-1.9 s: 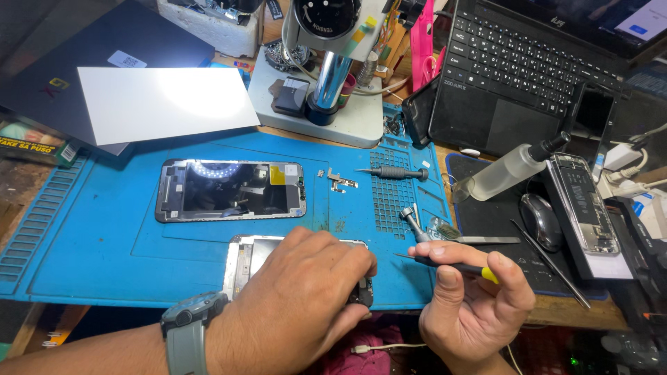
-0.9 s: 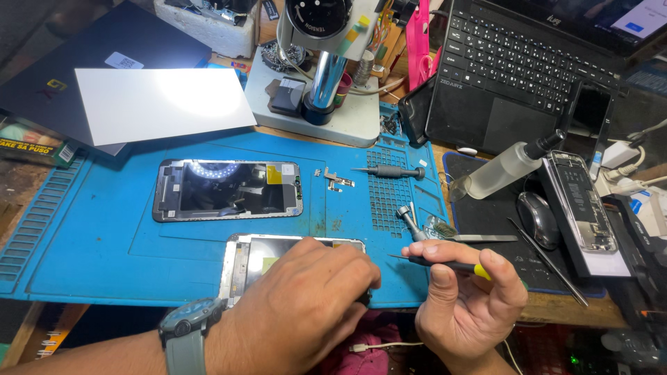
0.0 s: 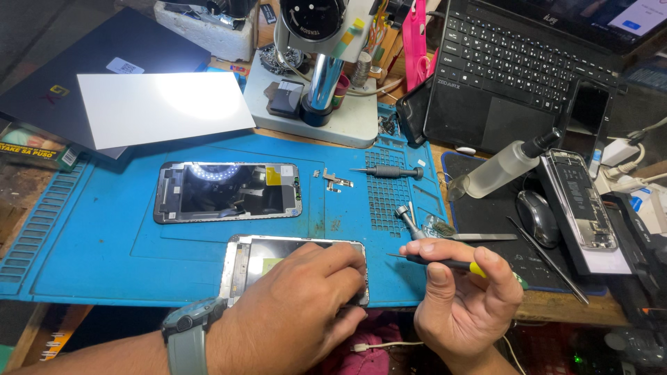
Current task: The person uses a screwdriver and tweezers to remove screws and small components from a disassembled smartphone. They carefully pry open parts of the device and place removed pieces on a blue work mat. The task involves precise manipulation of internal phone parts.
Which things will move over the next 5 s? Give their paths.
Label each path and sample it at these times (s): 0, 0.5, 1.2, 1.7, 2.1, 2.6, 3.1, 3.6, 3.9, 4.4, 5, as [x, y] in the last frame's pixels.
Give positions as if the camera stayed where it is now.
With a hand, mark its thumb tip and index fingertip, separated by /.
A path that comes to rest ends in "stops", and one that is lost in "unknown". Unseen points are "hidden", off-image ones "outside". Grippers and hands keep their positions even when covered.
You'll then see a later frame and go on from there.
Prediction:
black screwdriver with yellow cap: [440, 261] [587, 220] [492, 216] stops
curved metal tweezers: [476, 236] [476, 236] [463, 241] [476, 247] [411, 281] [411, 281] [399, 280] [393, 279] [393, 277] [395, 282] [392, 283]
small black earpiece speaker flex assembly: [360, 294] [359, 286] [359, 286] [357, 288] stops
left hand: [361, 324]/[360, 295] [346, 325]/[343, 241] [331, 327]/[339, 255] [354, 324]/[360, 274] [355, 322]/[363, 268] [353, 311]/[362, 260] [354, 307]/[359, 256] [353, 306]/[354, 274] stops
right hand: [430, 267]/[483, 248] [558, 233]/[588, 220] [464, 253]/[465, 236] [476, 236]/[478, 218] [405, 283]/[415, 268] [406, 285]/[420, 271] [396, 288]/[407, 272] [392, 286]/[403, 275] [393, 286]/[402, 273] [400, 294]/[403, 279] [396, 297]/[401, 281]

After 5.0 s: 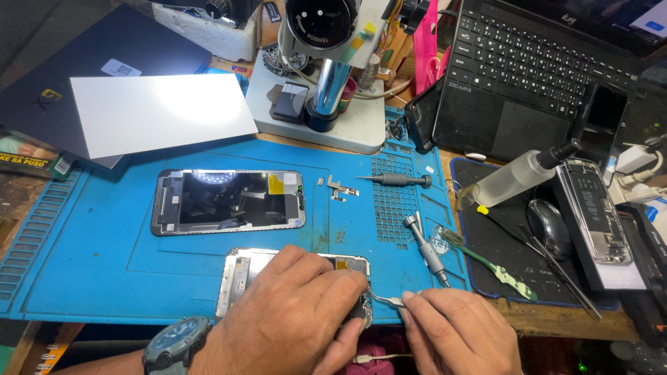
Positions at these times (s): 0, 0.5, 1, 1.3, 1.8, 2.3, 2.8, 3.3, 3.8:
left hand: [356, 326]/[358, 291] [354, 327]/[357, 292] [352, 329]/[356, 290] [355, 324]/[359, 284] [354, 325]/[361, 289] [355, 326]/[354, 286] [358, 325]/[350, 281] [356, 324]/[346, 277] [358, 322]/[347, 277]

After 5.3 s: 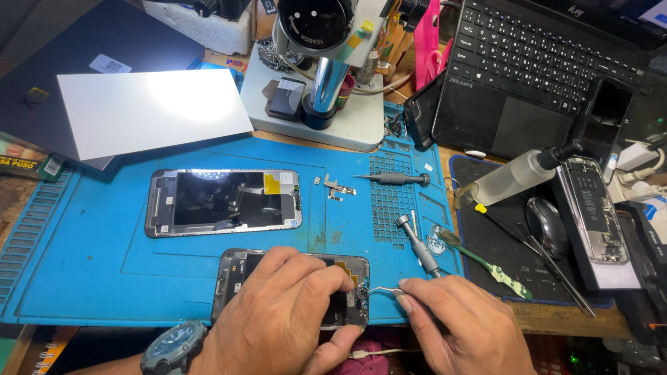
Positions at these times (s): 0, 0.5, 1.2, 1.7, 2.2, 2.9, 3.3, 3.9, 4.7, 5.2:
curved metal tweezers: [401, 292] [402, 290] [430, 285] [349, 298] [463, 288] [580, 277] [562, 271] [358, 219] [272, 183] [355, 227]
phone screen with yellow handwritten label: [292, 289] [292, 289] [293, 292] [292, 302] [294, 304] [534, 264] [520, 254] [525, 260] stops
phone screen with yellow tape: [224, 202] [224, 202] [224, 202] [224, 202] [224, 202] [224, 202] [224, 202] [224, 202] [226, 209] [274, 252]
small black earpiece speaker flex assembly: [354, 305] [355, 305] [350, 300] [295, 258] [268, 237] [266, 235] [259, 224] [257, 214] [228, 215] [224, 236]
left hand: [349, 333]/[343, 279] [350, 335]/[341, 278] [351, 334]/[323, 254] [290, 292]/[249, 203] [261, 270]/[211, 184] [264, 258]/[221, 187] [262, 247]/[214, 173] [254, 242]/[186, 163] [219, 253]/[111, 162] [219, 280]/[98, 179]
right hand: [404, 299]/[409, 284] [405, 298]/[410, 280] [421, 303]/[433, 269] [334, 355]/[347, 280] [333, 362]/[335, 261] [527, 314]/[578, 275] [513, 301]/[559, 262] [337, 280]/[352, 201] [268, 253]/[261, 183] [319, 299]/[312, 226]

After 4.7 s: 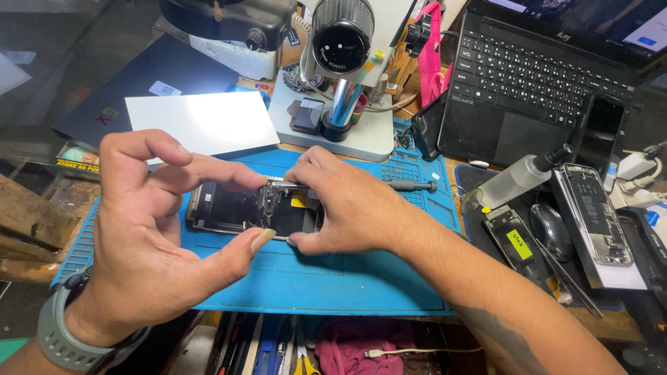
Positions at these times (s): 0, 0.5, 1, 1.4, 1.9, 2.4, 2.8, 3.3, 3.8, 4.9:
curved metal tweezers: [297, 185] [370, 223] [456, 268] [430, 325] [413, 325] [409, 319] [438, 301] [450, 287] [435, 271] [429, 266]
phone screen with yellow tape: [256, 209] [298, 247] [308, 264] stops
small black earpiece speaker flex assembly: [267, 204] [265, 219] [330, 265] [366, 272] [368, 270] [366, 268] [365, 268] [366, 270] [365, 264] [363, 264]
left hand: [258, 238]/[184, 159] [259, 257]/[179, 170] [329, 292]/[307, 221] [368, 294]/[363, 241] [372, 294]/[363, 239] [367, 294]/[359, 243] [364, 296]/[357, 240] [367, 295]/[353, 237] [365, 288]/[353, 232] [363, 291]/[351, 236]
right hand: [294, 247]/[287, 186] [339, 288]/[332, 222] [406, 282]/[428, 235] [391, 320]/[413, 274] [371, 333]/[396, 270] [369, 328]/[397, 266] [429, 308]/[439, 271] [447, 278]/[456, 263] [439, 272]/[438, 248] [429, 267]/[433, 245]

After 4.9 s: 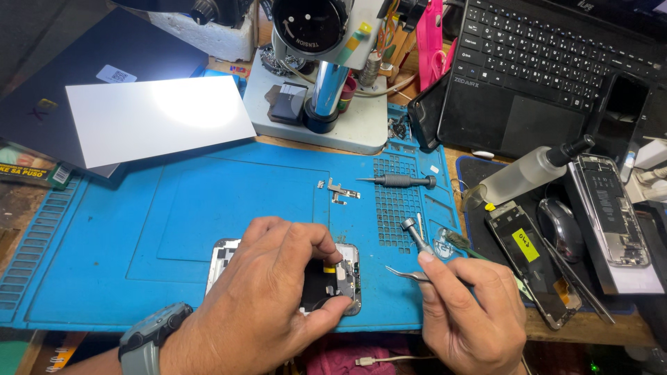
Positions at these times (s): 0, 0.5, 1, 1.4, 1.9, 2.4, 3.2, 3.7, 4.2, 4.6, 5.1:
curved metal tweezers: [421, 276] [412, 277] [397, 280] [397, 279] [398, 280] [396, 281] [396, 279] [406, 283] stops
small black earpiece speaker flex assembly: [345, 279] [347, 287] [346, 288] [346, 288] [348, 291] [349, 292] [349, 293] [347, 293] [349, 290] [351, 295] [348, 288]
left hand: [345, 308]/[331, 248] [346, 318]/[338, 258] [345, 318]/[334, 257] [346, 321]/[336, 258] [349, 322]/[342, 258] [349, 325]/[342, 257] [349, 328]/[350, 262] [346, 326]/[352, 257] [350, 318]/[340, 253] [347, 328]/[339, 253] [350, 317]/[341, 257]
right hand: [421, 276]/[425, 254] [413, 277]/[423, 261] [399, 283]/[409, 273] [400, 282]/[410, 271] [400, 283]/[411, 272] [397, 285]/[408, 274] [397, 284]/[407, 273] [403, 283]/[415, 268] [405, 280]/[417, 265] [407, 281]/[419, 266] [400, 284]/[412, 269]

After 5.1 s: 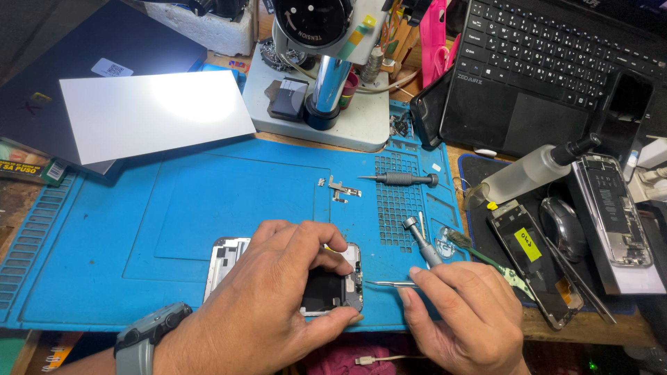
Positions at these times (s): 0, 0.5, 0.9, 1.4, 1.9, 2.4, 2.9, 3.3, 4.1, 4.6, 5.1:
curved metal tweezers: [407, 284] [409, 277] [408, 277] [403, 279] [403, 280] [408, 278] [407, 318] [391, 340] [388, 338] [389, 336] [396, 351]
left hand: [353, 318]/[344, 257] [350, 308]/[329, 235] [352, 312]/[334, 245] [354, 315]/[342, 257] [353, 317]/[349, 257] [353, 322]/[353, 287] [352, 324]/[351, 289] [348, 331]/[352, 287] [337, 339]/[349, 285] [323, 328]/[335, 251] [319, 317]/[342, 293]
right hand: [403, 285]/[416, 269] [406, 278]/[417, 265] [405, 278]/[417, 265] [398, 282]/[411, 267] [396, 283]/[409, 268] [404, 280]/[416, 265] [385, 330]/[403, 271] [360, 374]/[367, 278] outside/[365, 277] outside/[365, 280] [364, 373]/[369, 285]

